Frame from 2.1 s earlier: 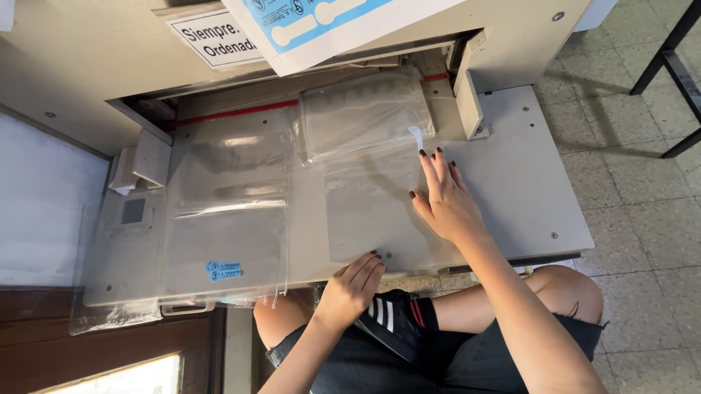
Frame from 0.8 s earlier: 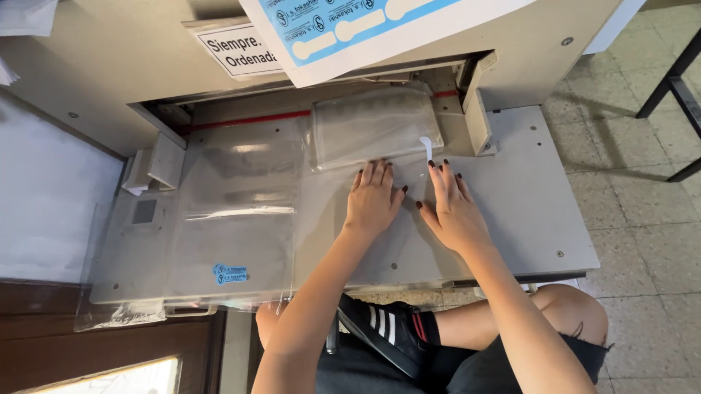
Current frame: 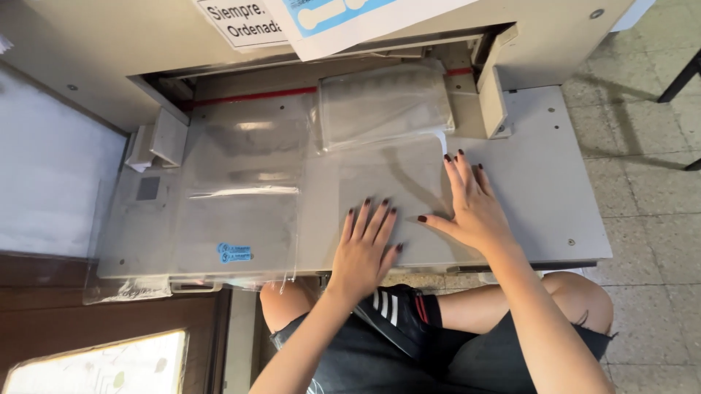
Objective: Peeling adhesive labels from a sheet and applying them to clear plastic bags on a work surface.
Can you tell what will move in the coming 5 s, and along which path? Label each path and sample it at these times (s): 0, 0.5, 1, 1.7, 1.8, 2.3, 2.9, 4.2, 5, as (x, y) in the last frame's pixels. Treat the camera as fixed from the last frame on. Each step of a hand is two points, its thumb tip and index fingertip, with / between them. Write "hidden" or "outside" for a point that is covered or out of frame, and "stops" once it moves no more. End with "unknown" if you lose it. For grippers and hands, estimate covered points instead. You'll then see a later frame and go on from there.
blue adhesive label: (441, 140) (455, 148) (479, 171) (487, 192) (484, 194) (417, 213) (405, 221) (401, 239) (400, 237)
left hand: (397, 244)/(395, 210) (394, 260)/(390, 227) (394, 261)/(391, 228) (390, 261)/(389, 229) (387, 261)/(388, 229) (363, 220)/(369, 199) (390, 225)/(384, 238) (386, 234)/(375, 249) (385, 234)/(376, 252)
right hand: (423, 220)/(446, 159) (435, 233)/(460, 170) (453, 257)/(483, 191) (465, 255)/(479, 214) (464, 254)/(477, 214) (431, 223)/(431, 214) (421, 215)/(422, 221) (414, 233)/(420, 240) (413, 230)/(419, 239)

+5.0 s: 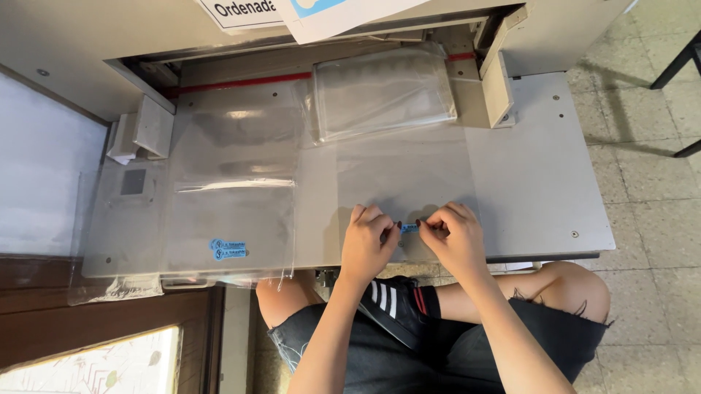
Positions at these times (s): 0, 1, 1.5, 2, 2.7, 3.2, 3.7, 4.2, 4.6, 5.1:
clear plastic bag: (404, 193) (404, 193) (404, 193) (404, 193) (404, 193) (406, 194) (407, 198) (406, 212) (405, 214) (404, 199)
blue adhesive label: (409, 227) (408, 228) (408, 227) (409, 227) (407, 225) (415, 229) (411, 237) (414, 262) (412, 267) (409, 266)
left hand: (393, 224)/(384, 243) (393, 223)/(385, 241) (392, 223)/(385, 241) (395, 222)/(386, 240) (385, 221)/(378, 227) (409, 261)/(409, 216) (402, 258)/(408, 238) (384, 280)/(403, 266) (390, 316)/(412, 268) (364, 215)/(363, 199)
right hand: (422, 220)/(429, 228) (422, 221)/(428, 228) (422, 223)/(428, 229) (423, 222)/(430, 228) (426, 220)/(437, 216) (423, 251)/(430, 204) (439, 258)/(433, 229) (463, 268)/(447, 253) (469, 267)/(461, 259) (484, 219)/(484, 226)

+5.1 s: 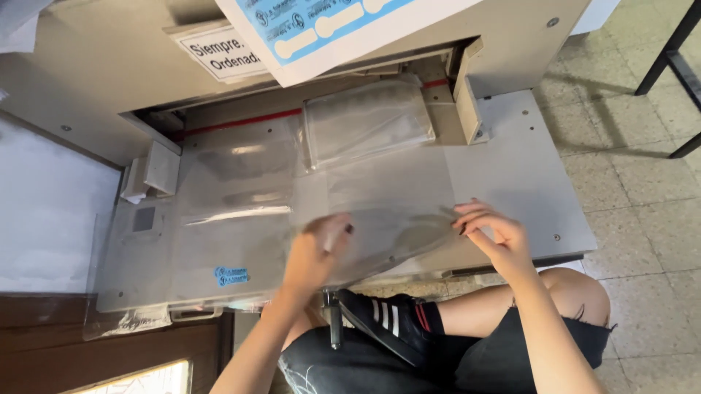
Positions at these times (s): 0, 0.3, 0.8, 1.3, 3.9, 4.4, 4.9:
clear plastic bag: (390, 219) (390, 227) (388, 225) (389, 228) (534, 329) (399, 361) (255, 268)
blue adhesive label: (399, 282) (398, 283) (398, 280) (399, 282) (562, 331) outside (242, 303)
left hand: (350, 236)/(350, 221) (319, 169)/(306, 151) (352, 212)/(359, 188) (319, 164)/(298, 155) (378, 314)/(382, 281) (389, 326)/(423, 326) (208, 250)/(215, 223)
right hand: (461, 231)/(463, 237) (461, 231)/(446, 229) (454, 289)/(446, 285) (445, 273)/(425, 266) (610, 370)/(595, 363) outside (430, 332)/(419, 319)

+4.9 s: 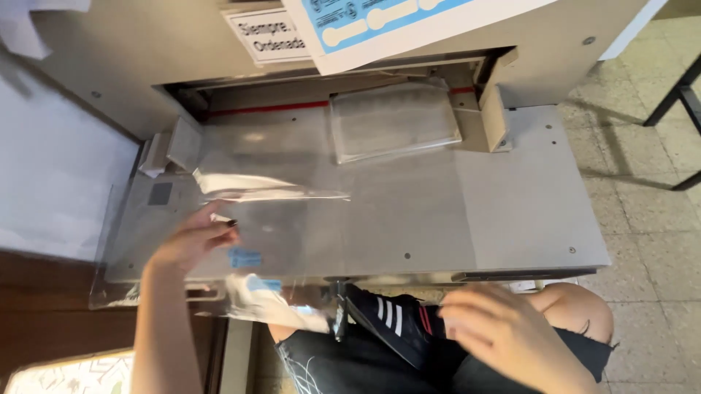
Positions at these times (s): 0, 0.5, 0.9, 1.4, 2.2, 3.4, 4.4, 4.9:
clear plastic bag: (279, 252) (247, 242) stops
blue adhesive label: (264, 285) (238, 270) (234, 275) stops
blue adhesive label: hidden hidden hidden hidden (323, 14) (419, 263) (478, 275) (414, 271)
sheet of blue labels: (400, 22) (400, 22) outside outside outside (357, 52) stops
left hand: (231, 229)/(239, 204) (227, 211)/(209, 193) (346, 68)/(347, 48) (328, 44)/(320, 20) (322, 37)/(326, 22) (401, 297)/(395, 276) (343, 272)/(353, 264) (408, 282)/(408, 271)
right hand: (455, 329)/(443, 316) (496, 180)/(498, 163) (393, 24)/(390, 17) (343, 39)/(340, 28) (344, 37)/(338, 35) (418, 256)/(400, 250) (475, 269)/(478, 262) (425, 287)/(412, 250)

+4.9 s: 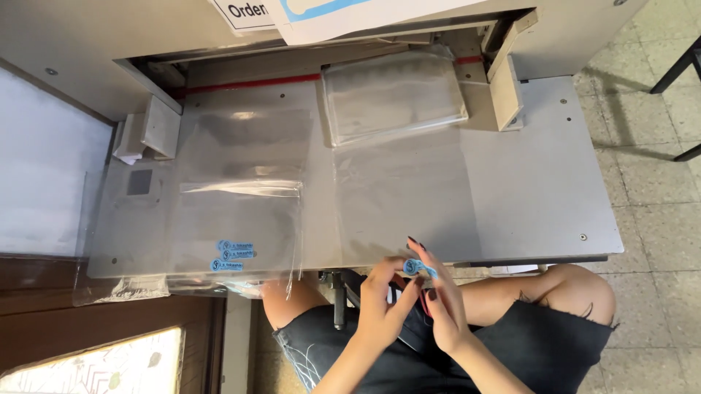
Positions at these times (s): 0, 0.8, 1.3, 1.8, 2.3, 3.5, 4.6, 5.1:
clear plastic bag: (404, 199) (404, 199) (404, 199) (404, 199) (404, 199) (404, 199) (246, 160) (240, 199)
blue adhesive label: (419, 268) (402, 229) (401, 228) (399, 226) (399, 226) (403, 226) (202, 183) (233, 252)
left hand: (413, 280)/(413, 268) (383, 228)/(382, 239) (384, 228)/(379, 238) (390, 228)/(380, 236) (389, 228)/(380, 238) (390, 229)/(361, 233) (165, 197)/(183, 194) (210, 261)/(212, 248)
right hand: (433, 289)/(417, 245) (418, 225)/(419, 236) (417, 224)/(418, 231) (415, 225)/(420, 236) (415, 225)/(420, 237) (422, 223)/(436, 235) (526, 254)/(514, 246) (525, 241)/(513, 235)

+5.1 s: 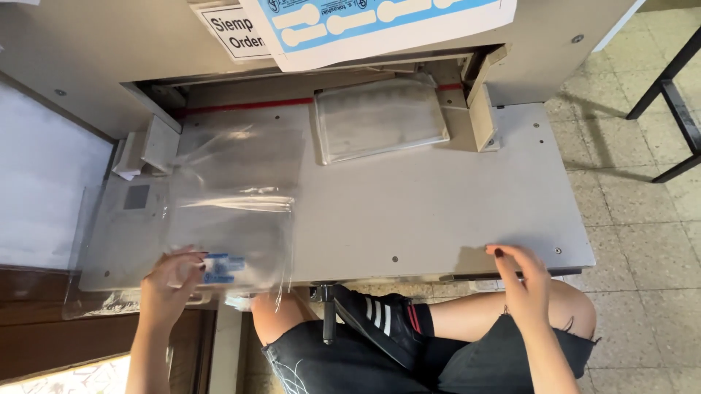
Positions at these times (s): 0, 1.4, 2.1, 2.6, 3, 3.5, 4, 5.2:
sheet of blue labels: (378, 24) outside outside outside stops
blue adhesive label: hidden outside outside outside outside (427, 139) (493, 129) (470, 99)
left hand: (200, 273)/(202, 260) (442, 7)/outside outside (410, 8)/outside outside (388, 149)/(396, 149) (373, 164)/(360, 139) (370, 168)/(363, 181)
right hand: (499, 254)/(489, 248) outside outside/(456, 3) (475, 2)/outside outside (449, 120)/(445, 137) (463, 170)/(494, 136) (445, 148)/(467, 111)

